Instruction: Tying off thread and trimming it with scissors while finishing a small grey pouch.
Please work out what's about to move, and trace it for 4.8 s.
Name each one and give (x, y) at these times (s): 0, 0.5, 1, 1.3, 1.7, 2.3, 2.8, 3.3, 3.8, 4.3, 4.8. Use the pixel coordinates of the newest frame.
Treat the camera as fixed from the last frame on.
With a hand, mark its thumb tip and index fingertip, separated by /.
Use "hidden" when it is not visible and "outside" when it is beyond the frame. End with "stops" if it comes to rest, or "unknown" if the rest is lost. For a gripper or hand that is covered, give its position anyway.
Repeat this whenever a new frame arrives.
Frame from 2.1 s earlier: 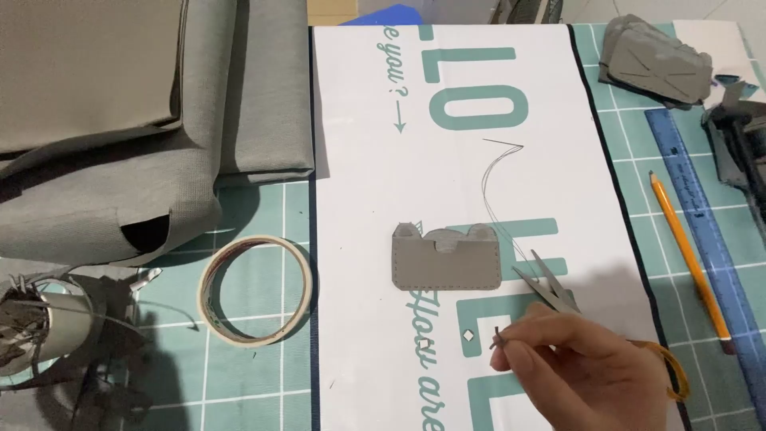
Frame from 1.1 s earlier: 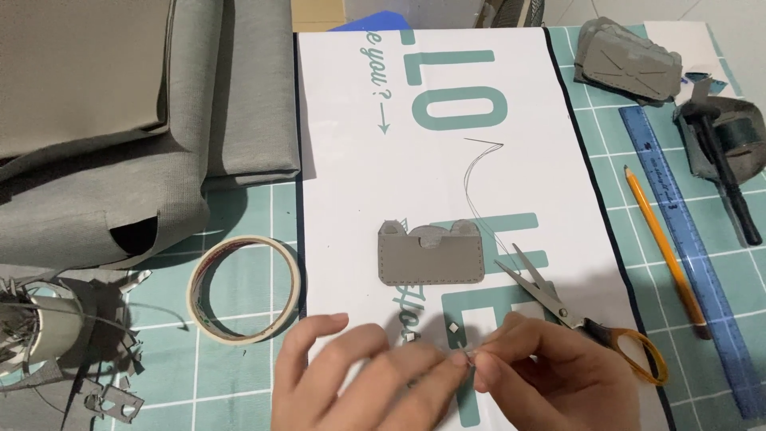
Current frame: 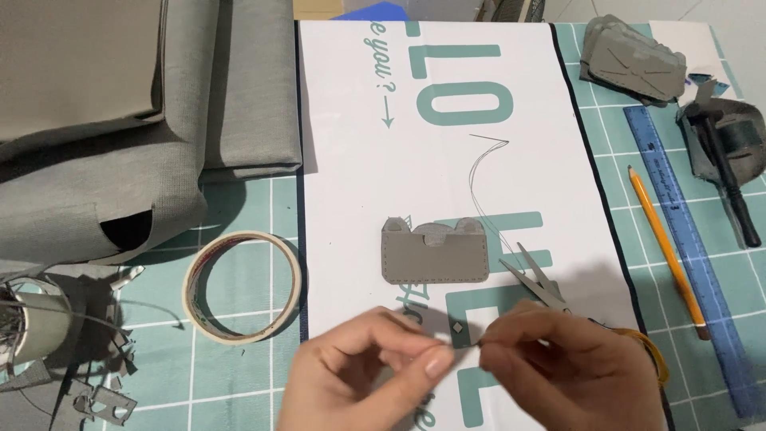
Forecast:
tiny grey cross-shaped cutout: (475, 345) (470, 279) (475, 277) (480, 271) stops
small grey leather disc: (457, 327) (457, 327) (457, 327) (457, 327) (458, 335) (462, 305) (449, 294) (448, 292) (445, 299) stops
left hand: (450, 357)/(442, 354) (388, 315)/(398, 298) (399, 328)/(405, 303) (384, 314)/(396, 300) (406, 322)/(422, 310) (456, 316)/(459, 305) (439, 305)/(443, 300) (439, 306)/(448, 306) (439, 312)/(444, 312) stops
right hand: (484, 355)/(486, 355) (480, 289)/(481, 289) (486, 285)/(489, 285) (463, 341)/(472, 314) (465, 338)/(469, 337) (468, 304)/(460, 312) (454, 314)/(458, 302) (454, 304)/(459, 305) (454, 300)/(455, 301) (457, 303)/(457, 296) (456, 299)/(459, 296)

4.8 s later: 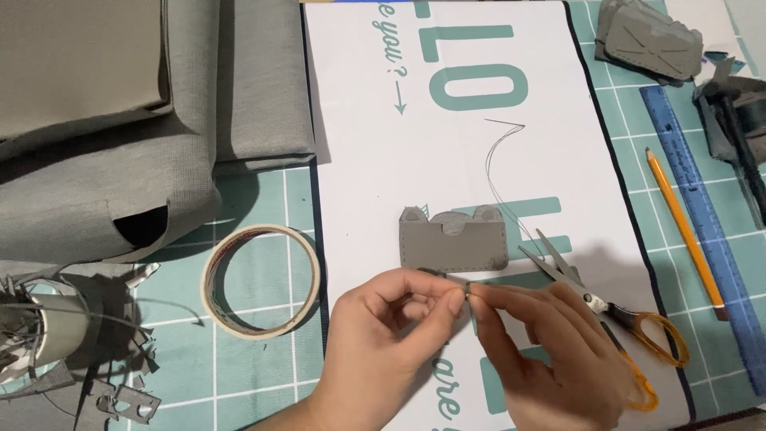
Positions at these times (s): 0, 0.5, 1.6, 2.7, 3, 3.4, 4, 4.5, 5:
small grey leather disc: (467, 290) (475, 289) (490, 302) (477, 300) (479, 302) (487, 300) (482, 318) hidden hidden
left hand: (461, 299)/(464, 299) (467, 301)/(475, 299) (487, 318)/(488, 305) (472, 304)/(467, 295) (472, 307)/(471, 298) (436, 293)/(433, 296) (333, 310)/(334, 306) (260, 259)/(292, 286) (299, 269)/(322, 294)
right hand: (480, 289)/(483, 286) (485, 295)/(487, 284) (498, 313)/(497, 314) (482, 307)/(482, 317) (484, 312)/(485, 320) (498, 312)/(495, 305) (493, 326)/(489, 325) (442, 337)/(438, 318) (445, 337)/(461, 324)

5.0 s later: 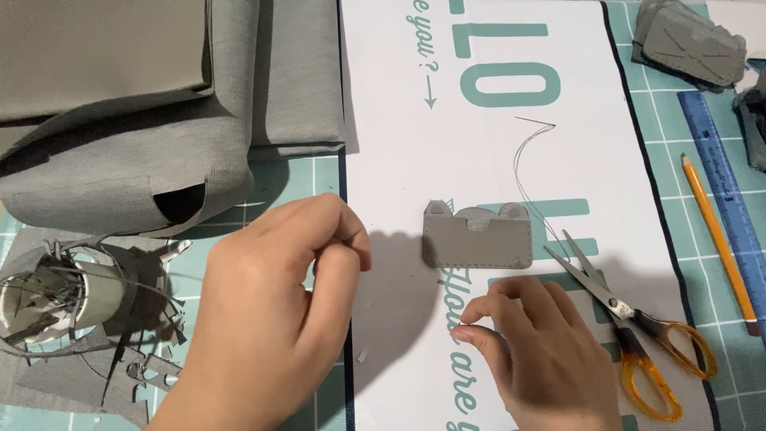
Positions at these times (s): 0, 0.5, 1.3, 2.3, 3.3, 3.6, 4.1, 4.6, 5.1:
small grey leather disc: (458, 323) (496, 326) (513, 336) (509, 330) (498, 324) (468, 337) (472, 347) stops
left hand: (331, 248)/(350, 273) (497, 343)/(510, 309) (508, 335)/(508, 327) (504, 325)/(498, 322) (457, 292)/(464, 291) (388, 254)/(378, 260) (205, 352)/(208, 353) (111, 384)/(114, 357) (297, 424)/(313, 419)
right hand: (461, 331)/(479, 320) (494, 346)/(504, 322) (513, 359)/(506, 339) (507, 342)/(503, 338) (498, 343)/(500, 335) (503, 347)/(495, 335) (481, 355)/(460, 338) (369, 305)/(375, 311) outside

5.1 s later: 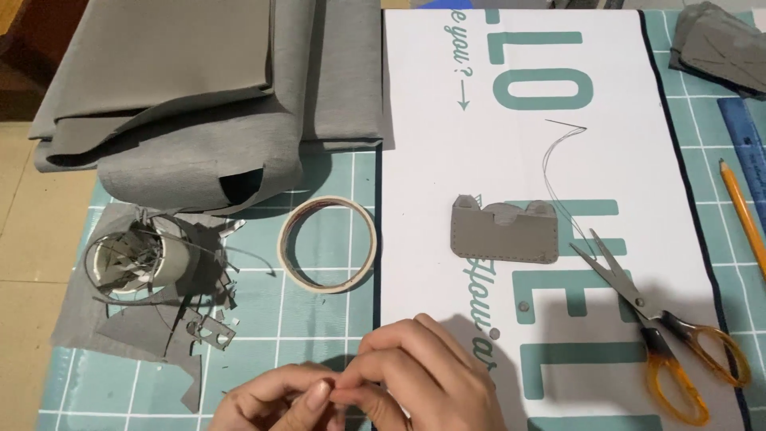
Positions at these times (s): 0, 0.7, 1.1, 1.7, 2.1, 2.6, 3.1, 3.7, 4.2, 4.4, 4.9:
small grey inner-ear piece: (541, 210) (541, 210) (541, 210) (541, 210) (541, 210) (537, 209) (517, 243) (524, 258) (525, 264) stops
left hand: (328, 388)/(342, 387) (201, 341)/(183, 323) (194, 342)/(202, 324) (449, 336)/(449, 328) (484, 232)/(486, 239) (501, 236)/(510, 234) (505, 238)/(511, 238) (511, 250)/(516, 257) (515, 263)/(523, 263) (515, 263)/(521, 267) (515, 262)/(517, 274)
right hand: (329, 368)/(342, 386) (388, 336)/(397, 326) (396, 315)/(411, 334) (463, 324)/(459, 334) (570, 225)/(565, 216) (547, 207)/(548, 211) (539, 243)/(540, 257) (546, 262)/(540, 261) (543, 274)/(537, 273) stops

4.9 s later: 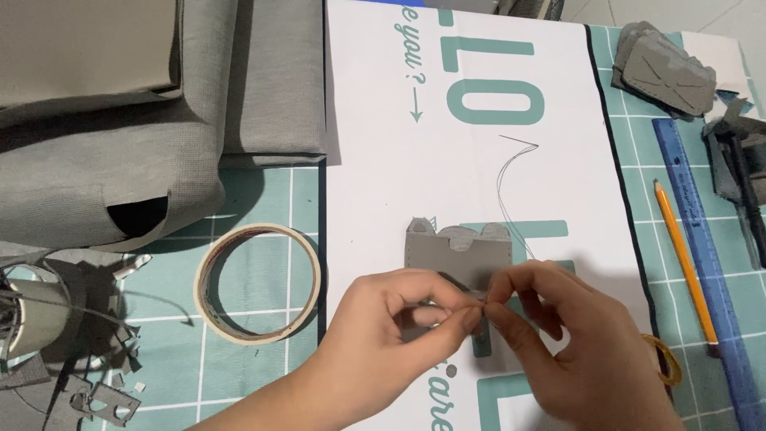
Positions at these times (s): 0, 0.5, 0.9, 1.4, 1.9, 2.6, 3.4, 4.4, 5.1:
orange-handled scissors: (662, 356) (662, 356) (662, 356) (662, 356) (662, 356) (662, 356) (615, 391) (546, 379) (559, 381)
small grey inner-ear piece: (482, 303) (491, 311) (486, 322) (505, 311) (499, 326) (486, 312) (488, 305) (481, 305) (486, 309)
left hand: (475, 313)/(477, 325) (479, 317)/(481, 326) (483, 324)/(484, 317) (491, 333)/(501, 308) (492, 332)/(495, 325) (486, 320)/(488, 315) (484, 317)/(488, 309) (475, 312)/(476, 308) (483, 321)/(479, 330)
right hand: (497, 308)/(499, 312) (507, 323)/(500, 304) (522, 318)/(533, 319) (502, 318)/(514, 302) (505, 326)/(520, 301) (561, 393)/(568, 355) (661, 410)/(644, 428) (560, 370)/(552, 389) (605, 328)/(623, 338)

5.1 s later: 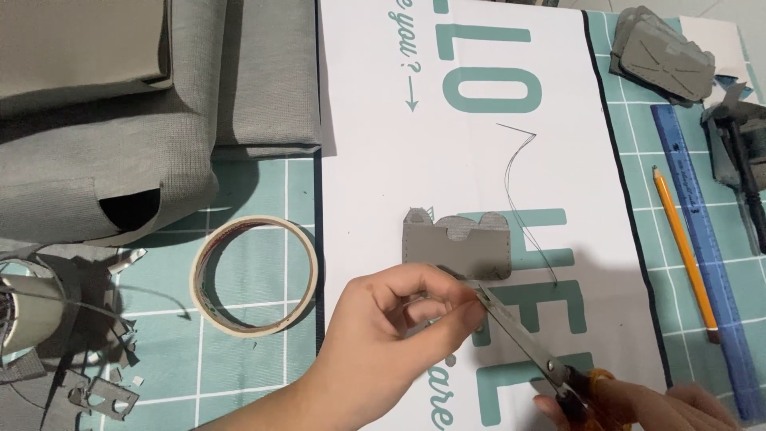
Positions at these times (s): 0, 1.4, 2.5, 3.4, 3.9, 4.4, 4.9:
orange-handled scissors: (553, 366) (573, 366) (559, 359) (529, 353) (524, 353) (537, 366) (563, 395)
small grey inner-ear piece: (480, 296) (469, 285) (459, 307) (463, 311) (463, 311) (463, 311) hidden
small grey inner-ear piece: (416, 218) (416, 218) (416, 218) (416, 218) (421, 217) (441, 220) (503, 304)
left hand: (476, 306)/(472, 316) (462, 294)/(473, 292) (431, 282)/(460, 282) (405, 198)/(406, 214) (406, 206)/(409, 217) (441, 227)/(438, 225) (506, 322)/(499, 323)
right hand: (600, 314)/(619, 325) (567, 422)/(567, 390) outside/(570, 392) (551, 430)/(547, 377) outside/(548, 381) outside/(554, 400) (599, 395)/(565, 401)

